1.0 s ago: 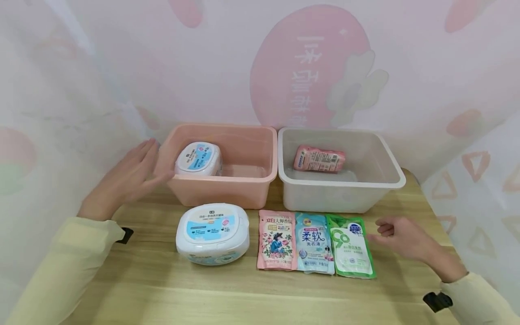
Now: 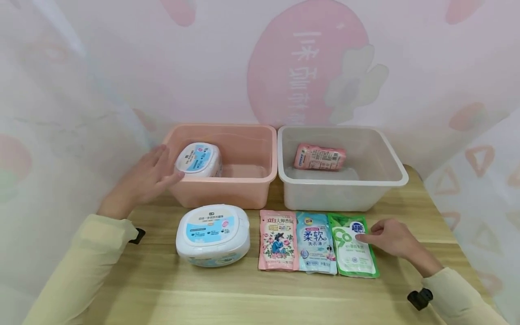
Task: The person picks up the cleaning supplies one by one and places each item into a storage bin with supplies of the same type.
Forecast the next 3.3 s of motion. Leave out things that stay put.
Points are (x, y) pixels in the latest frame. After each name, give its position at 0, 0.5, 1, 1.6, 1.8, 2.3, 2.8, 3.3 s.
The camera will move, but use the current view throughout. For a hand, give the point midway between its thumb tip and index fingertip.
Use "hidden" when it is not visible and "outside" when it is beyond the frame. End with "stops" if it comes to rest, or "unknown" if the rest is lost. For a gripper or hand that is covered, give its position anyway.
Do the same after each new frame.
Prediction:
green and white detergent pouch: (353, 245) (353, 245) (353, 244) (352, 244) (352, 243) (353, 242) (356, 232) (361, 218)
right hand: (353, 233) (352, 239) (352, 237) (346, 236) (346, 232) (348, 227) (352, 224) (358, 211)

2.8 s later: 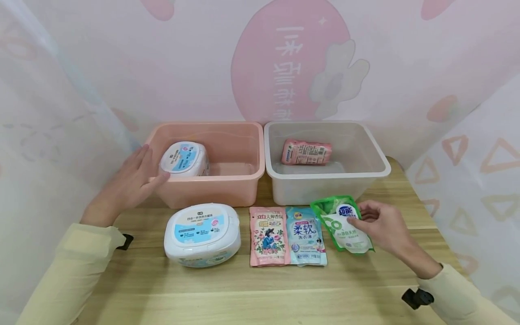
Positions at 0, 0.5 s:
green and white detergent pouch: (344, 225) (348, 210)
right hand: (340, 217) (345, 204)

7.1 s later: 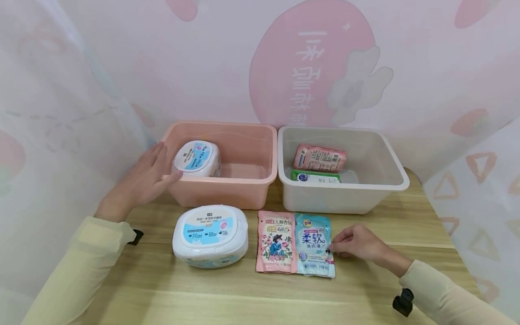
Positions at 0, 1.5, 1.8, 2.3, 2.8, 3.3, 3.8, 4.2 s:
light blue detergent pouch: (314, 245) (312, 242) (312, 242) (317, 241) (330, 236) (341, 226) (355, 196) (366, 161)
right hand: (320, 245) (311, 242) (309, 240) (315, 236) (324, 234) (337, 224) (353, 198) (366, 162)

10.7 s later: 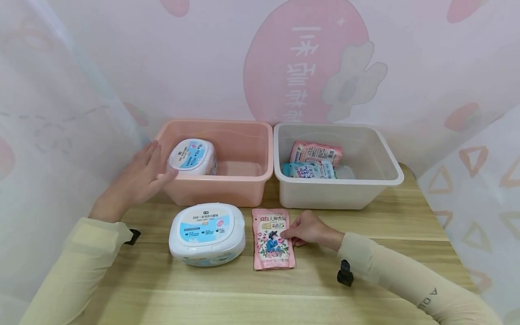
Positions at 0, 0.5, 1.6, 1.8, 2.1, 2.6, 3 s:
pink floral detergent pouch: (273, 238) (273, 239) (281, 239) (288, 238) (297, 237) (311, 224) (335, 194)
right hand: (275, 236) (274, 236) (278, 229) (283, 229) (291, 231) (307, 222) (334, 194)

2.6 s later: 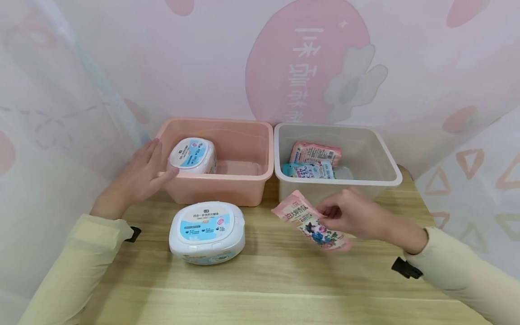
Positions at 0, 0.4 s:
pink floral detergent pouch: (311, 223) (336, 193)
right hand: (307, 221) (334, 194)

